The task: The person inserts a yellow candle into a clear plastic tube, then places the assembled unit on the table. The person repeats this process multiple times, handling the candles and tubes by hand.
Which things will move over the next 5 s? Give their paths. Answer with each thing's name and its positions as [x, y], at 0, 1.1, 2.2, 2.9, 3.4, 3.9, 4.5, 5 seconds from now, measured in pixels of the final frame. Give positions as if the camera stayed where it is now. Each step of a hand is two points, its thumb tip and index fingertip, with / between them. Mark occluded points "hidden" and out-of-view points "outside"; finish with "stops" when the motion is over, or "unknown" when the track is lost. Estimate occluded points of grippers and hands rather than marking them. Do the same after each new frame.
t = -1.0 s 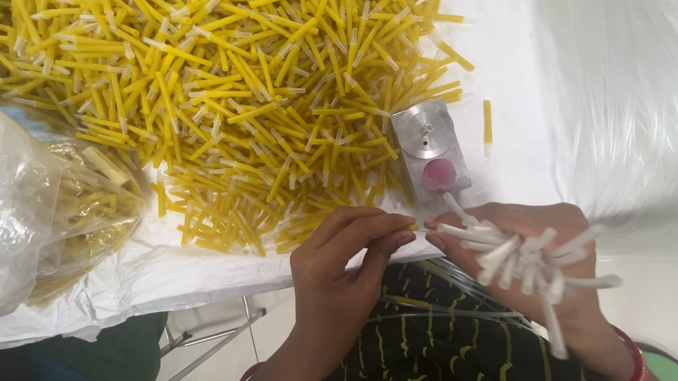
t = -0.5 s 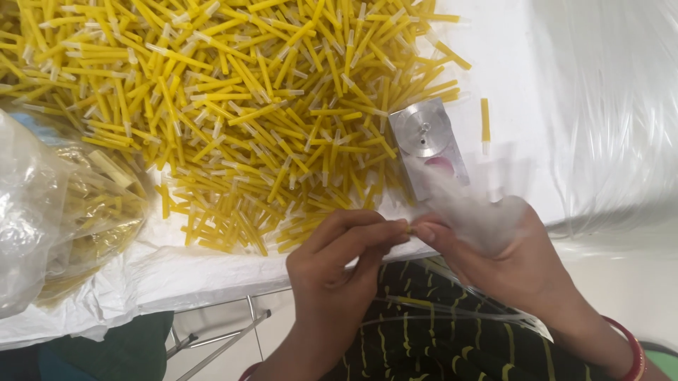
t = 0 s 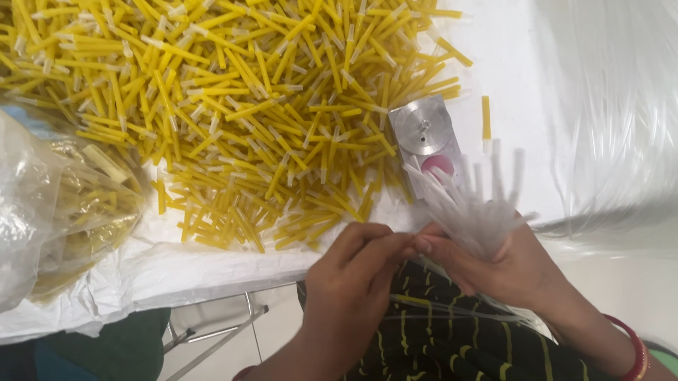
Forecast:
bundle of clear plastic tubes: [475, 215] [547, 204] [464, 210] [430, 276] [524, 191] [522, 242] [497, 209] [453, 227]
left hand: [396, 252]/[401, 238] [342, 242]/[354, 216] [389, 241]/[398, 228] [388, 293]/[399, 260] [348, 204]/[360, 195] [411, 226]/[412, 209] [403, 231]/[412, 214] [403, 291]/[398, 276]
right hand: [425, 246]/[419, 245] [487, 215]/[492, 195] [425, 240]/[421, 234] [445, 302]/[426, 274] [485, 205]/[488, 189] [500, 223]/[491, 217] [440, 230]/[441, 237] [485, 245]/[459, 221]

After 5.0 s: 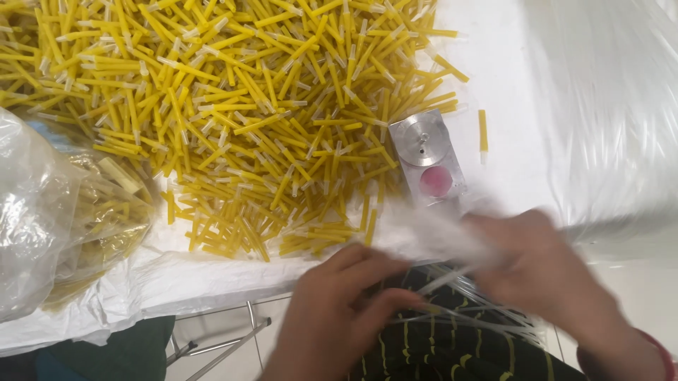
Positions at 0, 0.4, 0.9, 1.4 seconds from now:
bundle of clear plastic tubes: [450, 238] [509, 218] [517, 192] [522, 245]
yellow candle: hidden hidden [396, 188] [426, 216]
left hand: [402, 303]/[397, 288] [404, 233]/[404, 220] [380, 195]/[381, 185] [421, 225]/[417, 209]
right hand: [481, 256]/[456, 233] [466, 253]/[459, 238] [473, 217]/[476, 193] [526, 226]/[461, 217]

